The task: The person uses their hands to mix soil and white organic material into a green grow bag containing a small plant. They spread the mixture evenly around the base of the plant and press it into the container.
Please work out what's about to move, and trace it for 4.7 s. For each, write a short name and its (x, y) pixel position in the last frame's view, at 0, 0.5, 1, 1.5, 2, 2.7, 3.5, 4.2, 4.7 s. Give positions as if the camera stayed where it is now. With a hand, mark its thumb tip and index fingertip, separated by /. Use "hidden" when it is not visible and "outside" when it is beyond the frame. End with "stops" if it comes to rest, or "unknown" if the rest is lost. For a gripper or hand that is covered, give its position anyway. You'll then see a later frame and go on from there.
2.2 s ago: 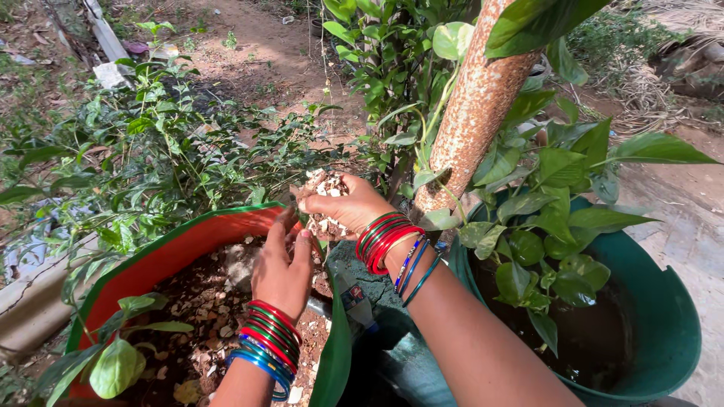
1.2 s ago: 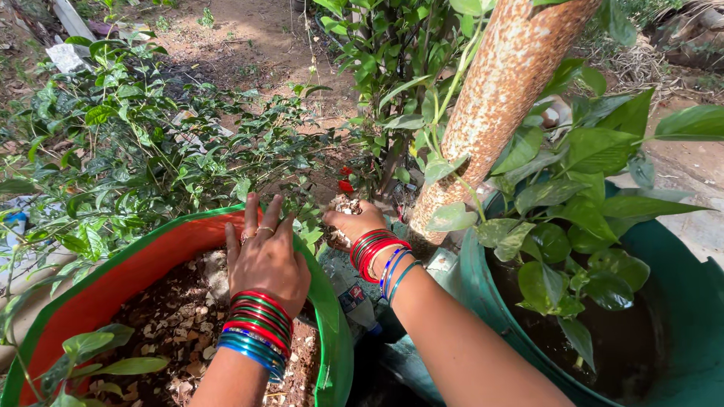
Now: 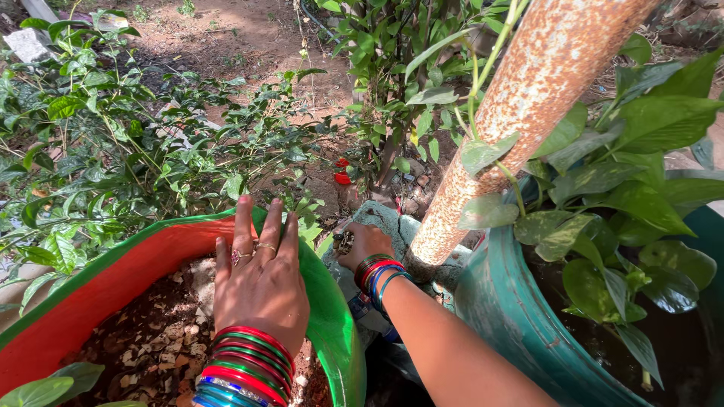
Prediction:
handful of white shell pieces: (343, 241) (356, 233) (365, 271) stops
small leafy plant: (51, 390) (51, 390) (51, 390) (51, 390) (51, 390) (53, 406) (59, 405) (72, 395) (68, 402)
left hand: (285, 265)/(290, 206) (281, 272)/(288, 204) (280, 273)/(290, 204) (246, 264)/(233, 209) (183, 395)/(158, 342) outside/(124, 347) outside/(138, 406) outside outside/(115, 388)
right hand: (338, 260)/(348, 229) (362, 249)/(370, 221) (365, 263)/(373, 235) (281, 197)/(270, 218) (221, 334)/(216, 328) (234, 347)/(237, 337) (212, 363)/(194, 340) (191, 381)/(163, 371) (172, 404)/(155, 388)

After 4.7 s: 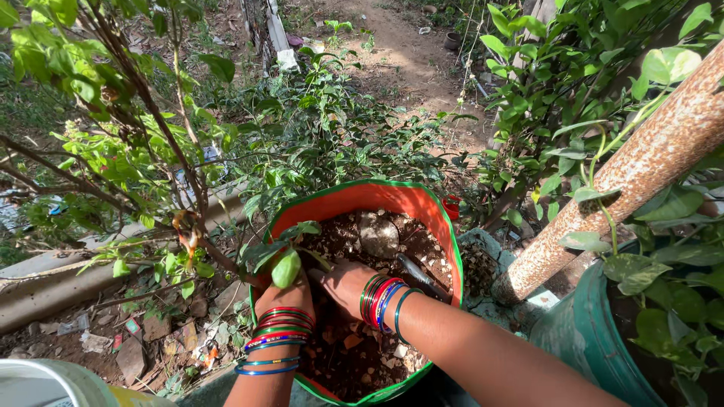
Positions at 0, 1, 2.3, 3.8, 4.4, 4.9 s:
left hand: (300, 288)/(297, 263) (300, 296)/(296, 287) (299, 294)/(295, 277) (296, 296)/(297, 287) (304, 299)/(303, 292) (296, 333)/(289, 333)
right hand: (327, 285)/(319, 273) (358, 295)/(356, 282) (342, 296)/(330, 288) (327, 292)/(328, 284) (348, 306)/(344, 296) (315, 285)/(319, 275)

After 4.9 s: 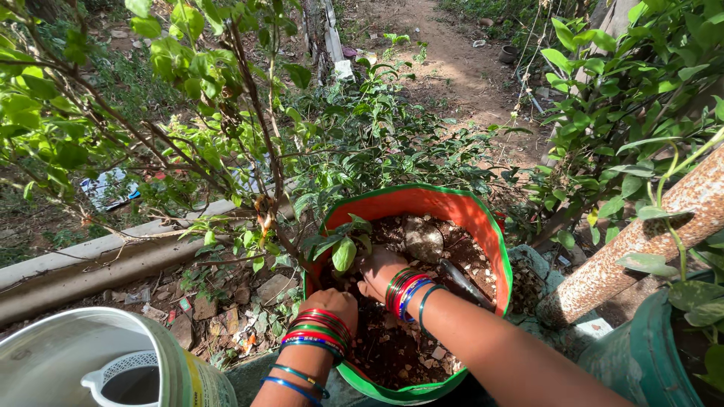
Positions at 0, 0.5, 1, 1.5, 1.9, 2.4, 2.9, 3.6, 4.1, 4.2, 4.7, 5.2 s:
left hand: (345, 317)/(338, 317) (334, 297)/(350, 291) (341, 307)/(352, 306) (339, 319)/(344, 321) (337, 310)/(344, 319) (331, 312)/(346, 307) (336, 317)/(349, 316) (337, 300)/(342, 290) (336, 300)/(340, 291) (337, 298)/(337, 287) (357, 286)/(342, 285) (369, 299)/(367, 287)
right hand: (364, 276)/(368, 268) (375, 261)/(374, 258) (371, 281)/(369, 271) (365, 274)/(371, 262) (348, 272)/(350, 256) (348, 259)/(347, 255) (366, 234)/(356, 235) (366, 290)/(364, 286) (359, 281)/(355, 285) (357, 280)/(356, 282) (376, 274)/(388, 272) (409, 286)/(410, 246)

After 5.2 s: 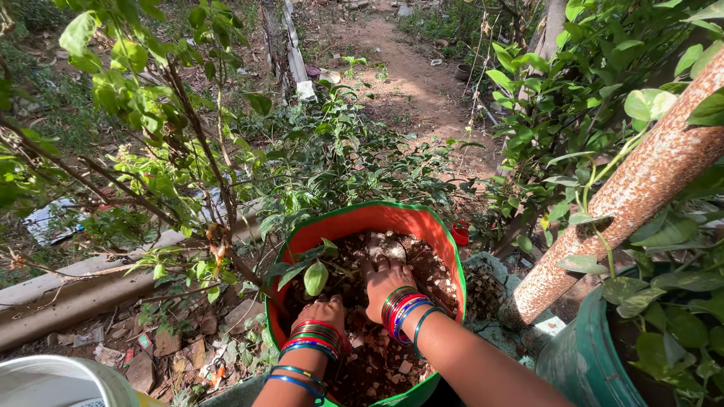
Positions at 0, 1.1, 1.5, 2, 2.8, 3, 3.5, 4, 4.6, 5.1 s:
left hand: (335, 321)/(333, 308) (333, 317)/(326, 305) (325, 323)/(322, 306) (318, 300)/(320, 320) (319, 303)/(321, 318) (321, 307)/(320, 315) (321, 299)/(319, 315) stops
right hand: (373, 304)/(373, 263) (368, 317)/(368, 285) (360, 322)/(366, 306) (345, 311)/(348, 269) (354, 321)/(362, 300) (352, 323)/(353, 304) (357, 320)/(358, 303) (349, 321)/(348, 305) (347, 319)/(342, 302) (355, 293)/(360, 279)

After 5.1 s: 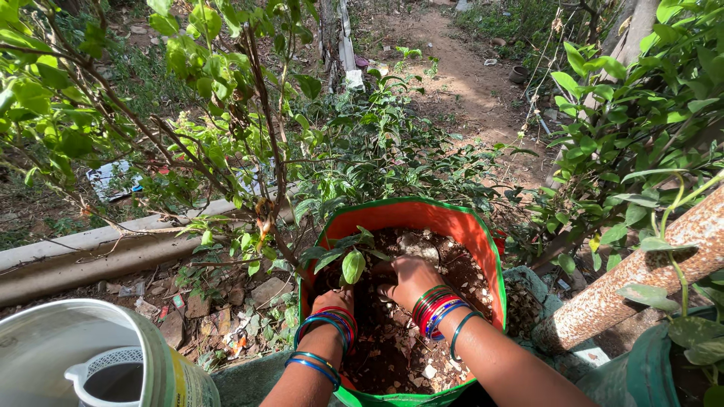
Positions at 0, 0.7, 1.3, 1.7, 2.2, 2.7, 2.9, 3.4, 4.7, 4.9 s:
left hand: (350, 288)/(345, 303) (351, 289)/(345, 309) (353, 287)/(346, 306) (353, 287)/(345, 306) (353, 291)/(347, 308) (354, 291)/(347, 307) (354, 292)/(348, 307) (355, 289)/(347, 305) (343, 307)/(347, 299) (341, 309)/(350, 294)
right hand: (388, 287)/(395, 274) (404, 300)/(402, 272) (379, 311)/(372, 309) (372, 310)/(372, 306) (395, 282)/(405, 276) (444, 330)/(437, 327) (447, 343)/(440, 330) (429, 338)/(433, 330) (391, 331)/(376, 317) (390, 312)/(386, 300)

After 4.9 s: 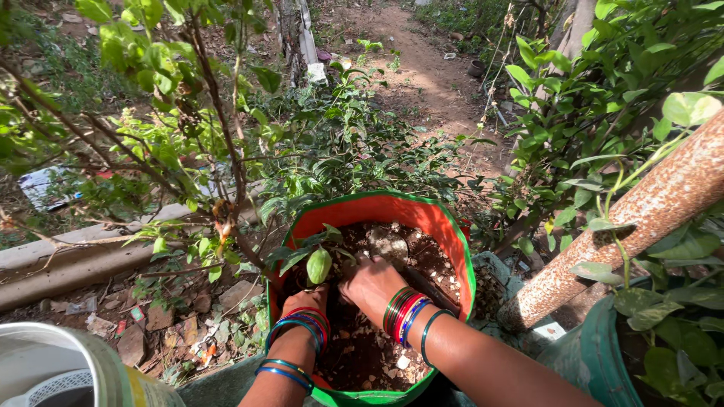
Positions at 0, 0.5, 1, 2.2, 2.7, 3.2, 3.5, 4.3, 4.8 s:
left hand: (312, 309)/(321, 292) (317, 313)/(320, 302) (324, 295)/(320, 311) (328, 323)/(318, 309) (326, 297)/(320, 306) (323, 310)/(321, 303) (328, 290)/(323, 305) (325, 294)/(321, 305) (325, 305)/(323, 304)
right hand: (362, 308)/(357, 297) (400, 332)/(399, 285) (371, 319)/(383, 294) (380, 276)/(387, 275) (388, 272)/(382, 270) (391, 277)/(386, 268) (383, 274)/(360, 255) (382, 279)/(367, 271) (382, 288)/(365, 270)

